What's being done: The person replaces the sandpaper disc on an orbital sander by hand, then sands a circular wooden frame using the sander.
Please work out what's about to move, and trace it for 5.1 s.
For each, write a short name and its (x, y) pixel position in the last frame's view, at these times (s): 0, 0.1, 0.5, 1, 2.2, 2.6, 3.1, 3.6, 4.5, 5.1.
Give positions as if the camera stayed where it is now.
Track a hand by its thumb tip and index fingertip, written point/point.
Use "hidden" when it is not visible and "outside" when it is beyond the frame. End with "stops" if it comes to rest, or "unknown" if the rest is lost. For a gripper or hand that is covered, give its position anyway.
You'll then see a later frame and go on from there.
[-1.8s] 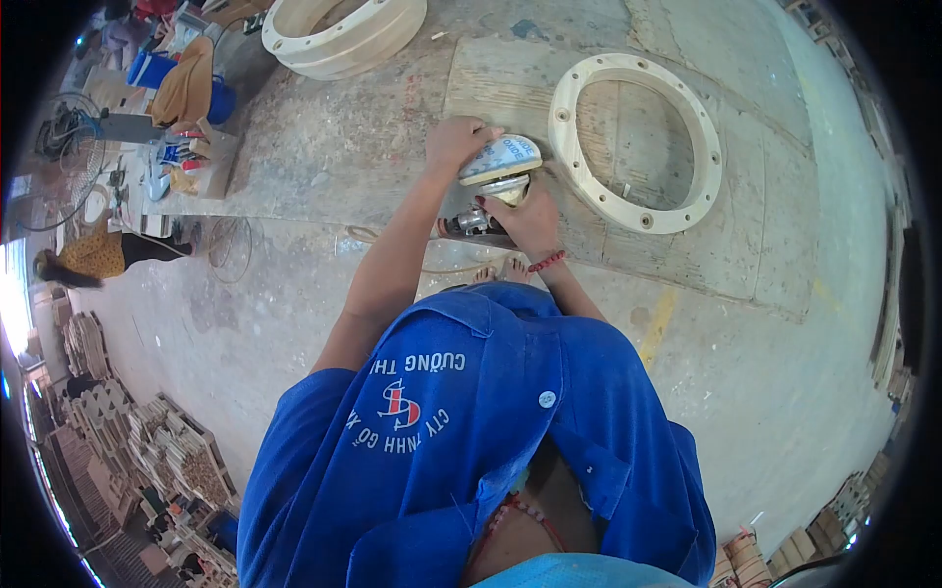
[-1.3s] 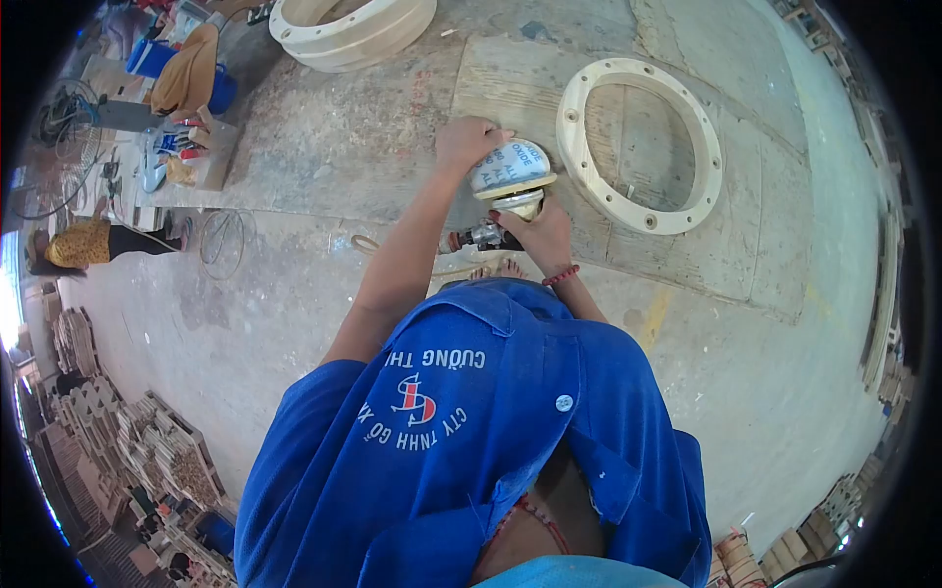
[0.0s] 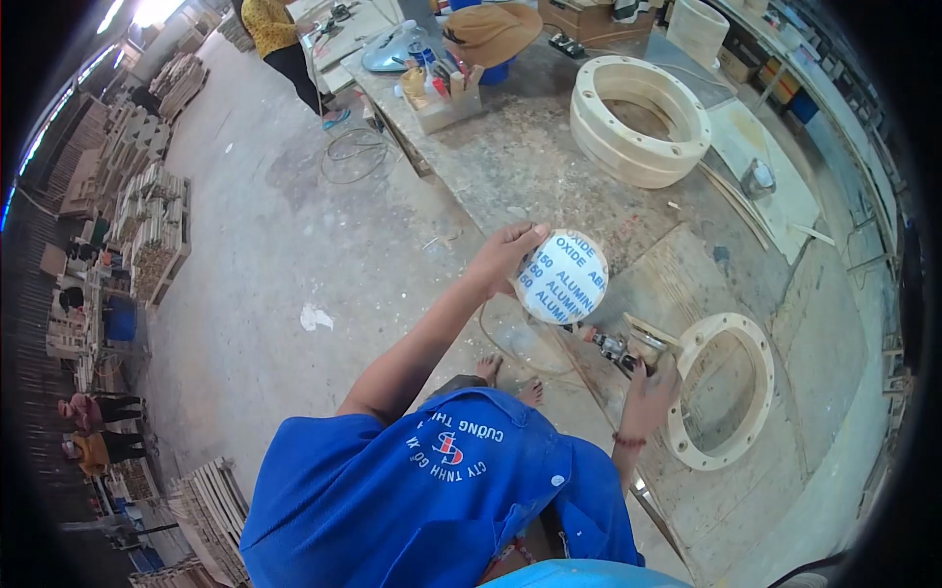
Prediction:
worn sandpaper disc with blue print: (561, 276) (559, 279) (508, 287) (420, 243) (515, 141) (476, 110) (476, 110) (476, 110) (476, 110) hidden
left hand: (546, 229)/(552, 242) (541, 227)/(549, 242) (486, 263)/(483, 250) (386, 242)/(394, 224) (414, 132)/(421, 132) (392, 75)/(398, 74) (419, 64)/(434, 54) (420, 69)/(439, 58) (416, 72)/(436, 57) (419, 74)/(442, 62)
right hand: (644, 364)/(670, 356) (641, 377)/(667, 366) (518, 291)/(524, 285) (417, 243)/(428, 229) (524, 137)/(527, 143) (436, 53)/(431, 47) (457, 60)/(452, 58) stops

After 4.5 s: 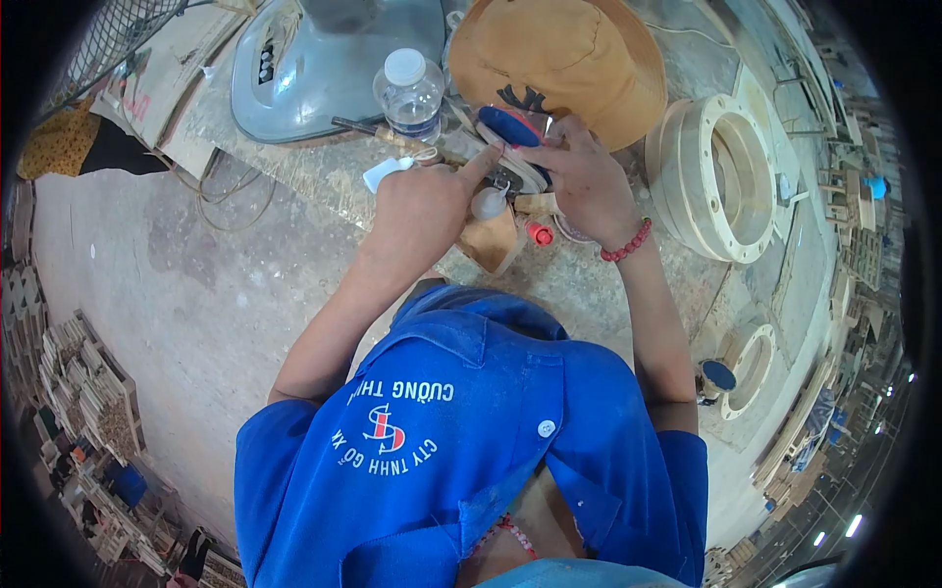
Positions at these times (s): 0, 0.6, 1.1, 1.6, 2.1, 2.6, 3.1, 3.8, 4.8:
left hand: (459, 189)/(494, 144) (463, 190)/(499, 146) (451, 189)/(499, 144) (443, 193)/(494, 149) (453, 193)/(497, 141) (460, 202)/(487, 148) (450, 205)/(483, 150) (437, 204)/(478, 159) (438, 209)/(479, 151)
right hand: (548, 167)/(520, 155) (545, 163)/(527, 140) (551, 161)/(539, 152) (548, 169)/(540, 154) (545, 161)/(522, 138) (536, 162)/(522, 143) (542, 157)/(516, 137) (543, 159)/(524, 134) (548, 176)/(520, 160)

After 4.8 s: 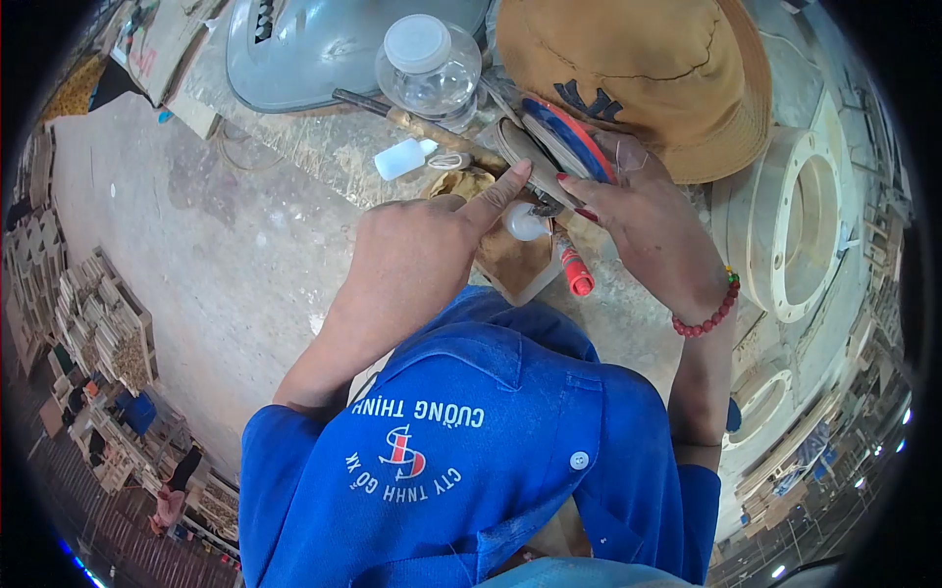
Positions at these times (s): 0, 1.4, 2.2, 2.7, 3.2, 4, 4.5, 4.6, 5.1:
left hand: (458, 229)/(521, 161) (458, 226)/(516, 160) (462, 227)/(510, 164) (470, 214)/(518, 159) (488, 201)/(521, 168) (512, 178)/(525, 167) (519, 172)/(541, 160) (503, 195)/(535, 175) (507, 226)/(535, 183)
right hand: (605, 206)/(574, 178) (585, 190)/(580, 173) (581, 219)/(564, 185) (595, 201)/(585, 178) (594, 192)/(581, 171) (590, 205)/(593, 196) stops

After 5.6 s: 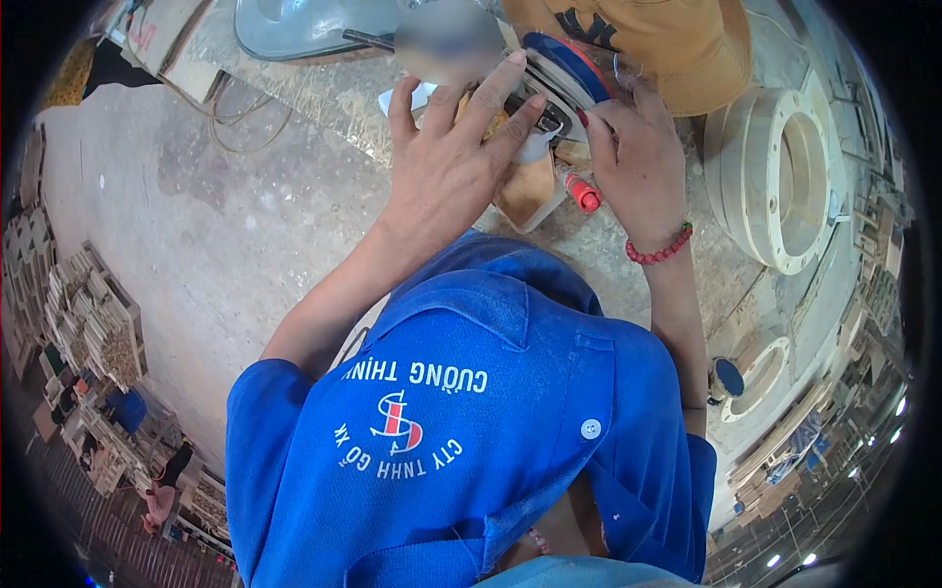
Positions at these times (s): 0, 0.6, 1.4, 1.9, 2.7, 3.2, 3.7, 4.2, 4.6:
red sandpaper disc with white backing: hidden hidden (572, 110) hidden hidden hidden (552, 103) (562, 125) (569, 111)
left hand: (505, 147)/(542, 103) (533, 102)/(542, 94) (514, 77)/(538, 65) unknown
right hand: (591, 116)/(594, 114) (593, 116)/(595, 106) (600, 119)/(593, 108) (581, 137)/(589, 127) (588, 128)/(589, 118) (582, 124)/(586, 114) (593, 120)/(596, 116) (596, 115)/(597, 113) (603, 124)/(598, 115)

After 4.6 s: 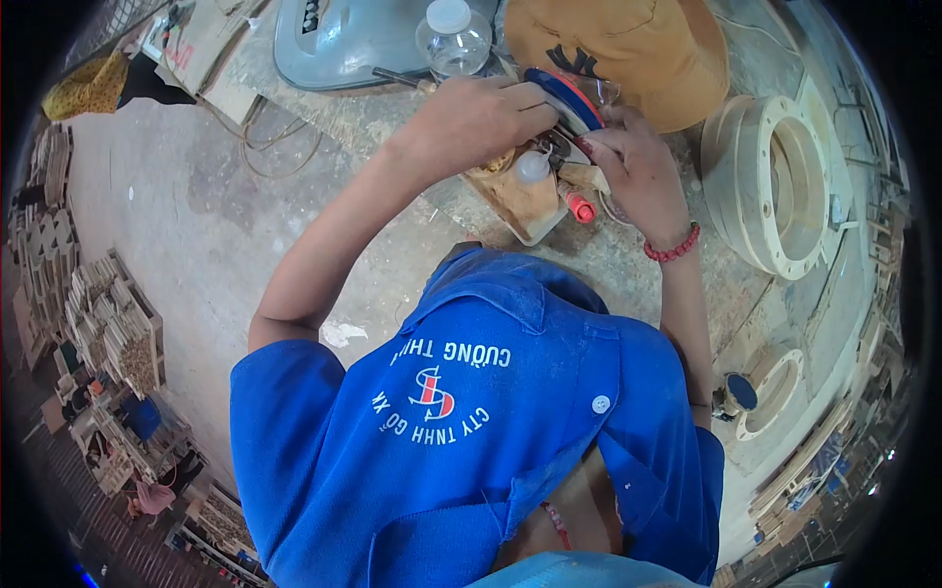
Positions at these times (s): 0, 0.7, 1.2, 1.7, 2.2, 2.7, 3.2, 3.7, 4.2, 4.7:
left hand: (515, 126)/(552, 115) (509, 118)/(534, 104) (514, 124)/(551, 106) (513, 140)/(549, 114) (517, 125)/(544, 111) (535, 121)/(555, 109) (452, 6)/outside unknown
right hand: (592, 143)/(589, 137) (585, 150)/(584, 135) (585, 167)/(581, 133) (591, 167)/(586, 131) (589, 170)/(580, 138) (580, 154)/(586, 139) (584, 147)/(587, 128) stops

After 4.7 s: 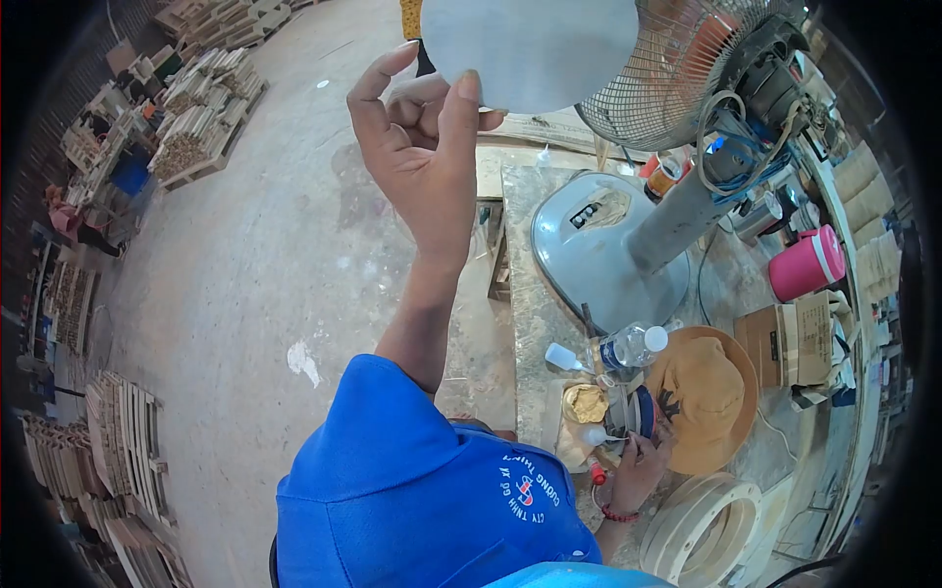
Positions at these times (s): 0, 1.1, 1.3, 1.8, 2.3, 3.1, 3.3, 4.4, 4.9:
red sandpaper disc with white backing: (530, 41) (665, 575) outside outside outside outside outside outside outside
left hand: (475, 81)/(407, 52) (642, 537)/(675, 526) outside outside outside outside outside outside outside
right hand: (629, 442)/(634, 435) (649, 519)/(663, 496) outside/(633, 582) outside outside outside outside outside outside

